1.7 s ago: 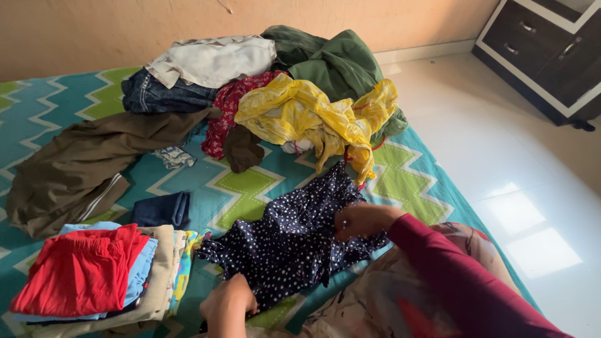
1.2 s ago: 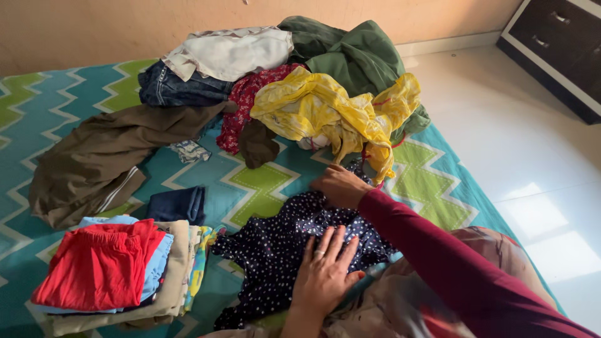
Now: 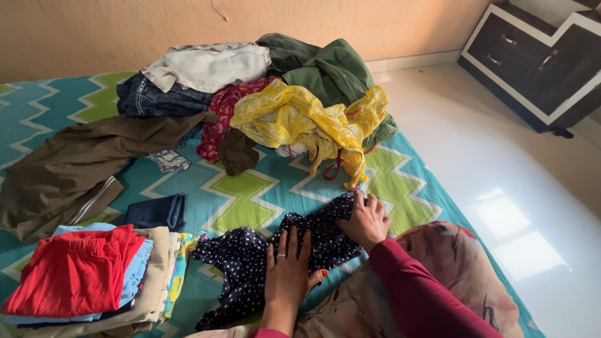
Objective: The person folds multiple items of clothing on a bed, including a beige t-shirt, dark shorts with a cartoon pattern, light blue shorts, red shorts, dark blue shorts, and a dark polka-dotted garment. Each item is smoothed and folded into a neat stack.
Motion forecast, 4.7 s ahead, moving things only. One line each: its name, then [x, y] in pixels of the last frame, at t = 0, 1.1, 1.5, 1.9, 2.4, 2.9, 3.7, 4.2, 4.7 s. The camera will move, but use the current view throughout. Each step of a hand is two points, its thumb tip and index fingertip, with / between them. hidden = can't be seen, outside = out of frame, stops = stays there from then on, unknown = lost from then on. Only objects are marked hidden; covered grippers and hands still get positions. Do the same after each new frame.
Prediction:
dark polka-dotted garment: [286, 244] [313, 221] [312, 226] [304, 232] [300, 230] [302, 222] [310, 246] [299, 238] [296, 230]
left hand: [326, 272]/[306, 230] [329, 259]/[305, 228] [265, 218]/[272, 213] [272, 222]/[262, 226] [274, 248]/[260, 240] [246, 243]/[231, 243] [255, 238]/[261, 243] [320, 294]/[306, 272] [296, 262]/[290, 268]
right hand: [336, 225]/[357, 188] [373, 169]/[382, 159] [350, 178]/[359, 170] [283, 224]/[281, 206] [296, 242]/[292, 207] [294, 250]/[274, 231] [327, 203]/[336, 194] [331, 271]/[301, 247] [310, 266]/[303, 254]

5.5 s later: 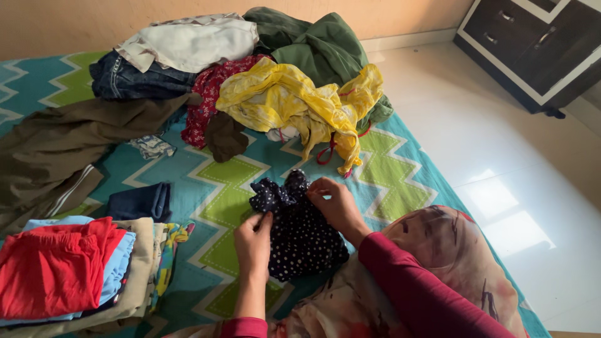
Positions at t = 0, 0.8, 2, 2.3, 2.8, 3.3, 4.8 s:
dark polka-dotted garment: [299, 230] [296, 228] [294, 234] [284, 233] [223, 256] [211, 268] [206, 271]
folded dark blue shorts: [139, 203] [139, 203] [139, 203] [139, 203] [139, 203] [139, 203] [152, 202]
left hand: [270, 215]/[272, 220] [269, 212]/[246, 196] [274, 231]/[255, 236] [270, 236]/[260, 232] [192, 258]/[188, 258] [211, 252]/[179, 237] [221, 238]/[181, 225]
right hand: [311, 196]/[311, 192] [307, 201]/[306, 182] [307, 212]/[327, 193] [289, 224]/[306, 190] [228, 256]/[248, 218] [234, 252]/[259, 216] [161, 196]/[163, 193]

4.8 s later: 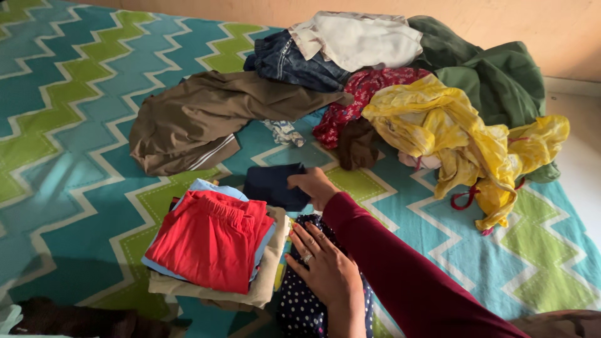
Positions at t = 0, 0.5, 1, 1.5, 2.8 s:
folded dark blue shorts: [277, 186] [357, 193] [393, 232] [388, 216] [332, 278]
left hand: [338, 249]/[305, 222] [371, 270]/[313, 247] [378, 312]/[324, 276] [370, 304]/[312, 282] [357, 312]/[322, 270]
right hand: [288, 183]/[287, 180] [389, 179]/[388, 172] [417, 207]/[407, 202] [402, 186]/[383, 170] [340, 282]/[350, 269]

